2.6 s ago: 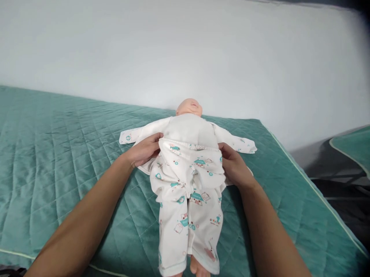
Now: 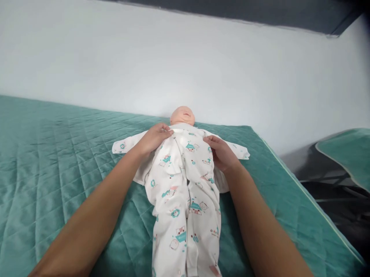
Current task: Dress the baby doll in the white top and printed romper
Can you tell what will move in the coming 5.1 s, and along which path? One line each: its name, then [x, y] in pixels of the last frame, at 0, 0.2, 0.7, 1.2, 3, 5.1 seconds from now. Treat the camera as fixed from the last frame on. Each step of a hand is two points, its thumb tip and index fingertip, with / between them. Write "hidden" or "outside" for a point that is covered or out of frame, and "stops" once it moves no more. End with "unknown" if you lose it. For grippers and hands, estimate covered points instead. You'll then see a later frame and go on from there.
left hand: [175, 128]/[170, 131] [169, 134]/[165, 138] [161, 145]/[163, 144] [159, 153]/[163, 150] [168, 152]/[173, 143] [166, 140]/[171, 141]
right hand: [205, 136]/[208, 140] [212, 138]/[216, 143] [206, 151]/[206, 150] [207, 151]/[208, 156] [203, 154]/[199, 148] [201, 150]/[199, 153]

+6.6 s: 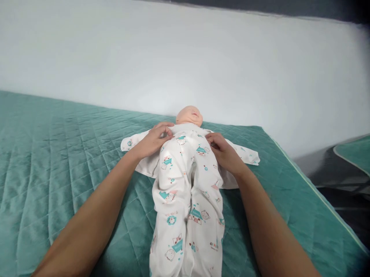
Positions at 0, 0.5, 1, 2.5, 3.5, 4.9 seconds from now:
white long-sleeved baby top: [189, 140] [189, 140] [189, 140] [189, 140] [189, 140] [183, 159]
printed romper pants: [189, 195] [189, 191] [187, 191] [186, 193] [181, 235] [184, 205]
left hand: [174, 136]/[172, 139] [170, 126]/[167, 128] [167, 134]/[172, 131] [150, 194]/[154, 197] outside [134, 169]/[131, 171]
right hand: [206, 146]/[207, 147] [205, 132]/[208, 138] [214, 143]/[213, 139] [213, 204]/[206, 206] outside [247, 186]/[254, 181]

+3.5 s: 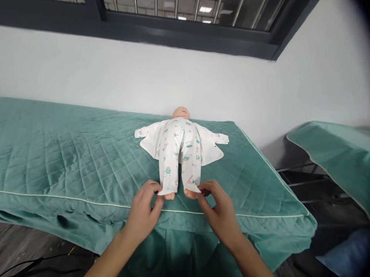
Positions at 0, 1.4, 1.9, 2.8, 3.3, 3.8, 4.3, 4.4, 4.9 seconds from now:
white long-sleeved baby top: [181, 135] [181, 139] [183, 139] [182, 140] [180, 146] [182, 147] stops
printed romper pants: [180, 154] [181, 162] stops
left hand: [159, 194]/[164, 194] [148, 146]/[145, 149] [145, 143]/[140, 144] [179, 138]/[178, 144] [177, 118]/[178, 116] [183, 115]/[181, 119] [185, 113]/[185, 115] [186, 114]/[185, 116] [185, 118]/[186, 117]
right hand: [199, 193]/[197, 194] [219, 153]/[224, 151] [221, 141]/[224, 147] [196, 128]/[196, 132] [187, 118]/[191, 124] [191, 116]/[190, 120] [191, 115]/[188, 116] [190, 116]/[187, 116] [187, 119]/[186, 118]

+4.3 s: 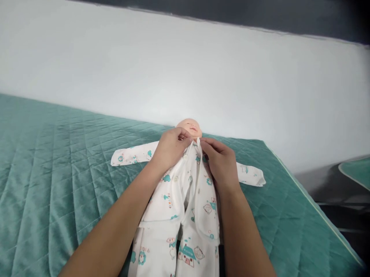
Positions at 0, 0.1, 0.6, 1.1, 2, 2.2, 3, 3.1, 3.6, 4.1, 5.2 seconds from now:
left hand: [192, 138]/[193, 140] [193, 139]/[192, 141] [191, 144]/[193, 142] [194, 146]/[196, 140] [187, 145]/[193, 141] [185, 142]/[191, 138] [190, 140]/[190, 144] [191, 140]/[190, 144] [195, 143]/[191, 140] [188, 149]/[193, 139] [185, 144]/[195, 144]
right hand: [203, 142]/[197, 140] [200, 144]/[195, 140] [195, 147]/[193, 143] [193, 150]/[193, 144] [199, 148]/[194, 147] [198, 148]/[191, 146] [191, 148]/[192, 142] [191, 148]/[192, 141] [191, 151]/[191, 144] [188, 152]/[193, 143] [198, 148]/[193, 146]

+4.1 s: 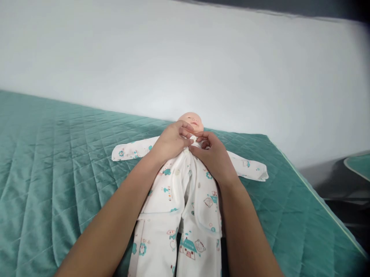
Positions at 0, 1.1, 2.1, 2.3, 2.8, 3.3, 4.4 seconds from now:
left hand: [190, 143]/[195, 132] [187, 138]/[197, 137] [183, 154]/[185, 153] [185, 154]/[184, 154] [192, 153]/[193, 154] [190, 156]/[187, 153] [186, 159]/[188, 155]
right hand: [190, 145]/[194, 137] [200, 141]/[195, 139] [198, 158]/[203, 158] [196, 162]/[200, 165] [199, 156]/[196, 157] [191, 159]/[189, 152] [186, 187]/[193, 180]

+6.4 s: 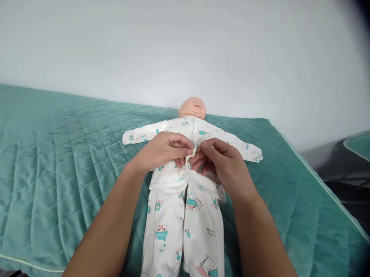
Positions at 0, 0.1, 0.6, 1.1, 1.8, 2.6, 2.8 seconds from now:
left hand: [191, 152]/[194, 152] [191, 151]/[194, 149] [189, 155]/[192, 156] [156, 122]/[158, 121] [122, 138]/[125, 130] [120, 137]/[116, 131] [116, 139]/[115, 131]
right hand: [202, 141]/[200, 153] [199, 142]/[199, 152] [200, 147]/[201, 149] [220, 136]/[222, 127] [247, 169]/[245, 159] [195, 163]/[185, 156] [195, 187]/[181, 173]

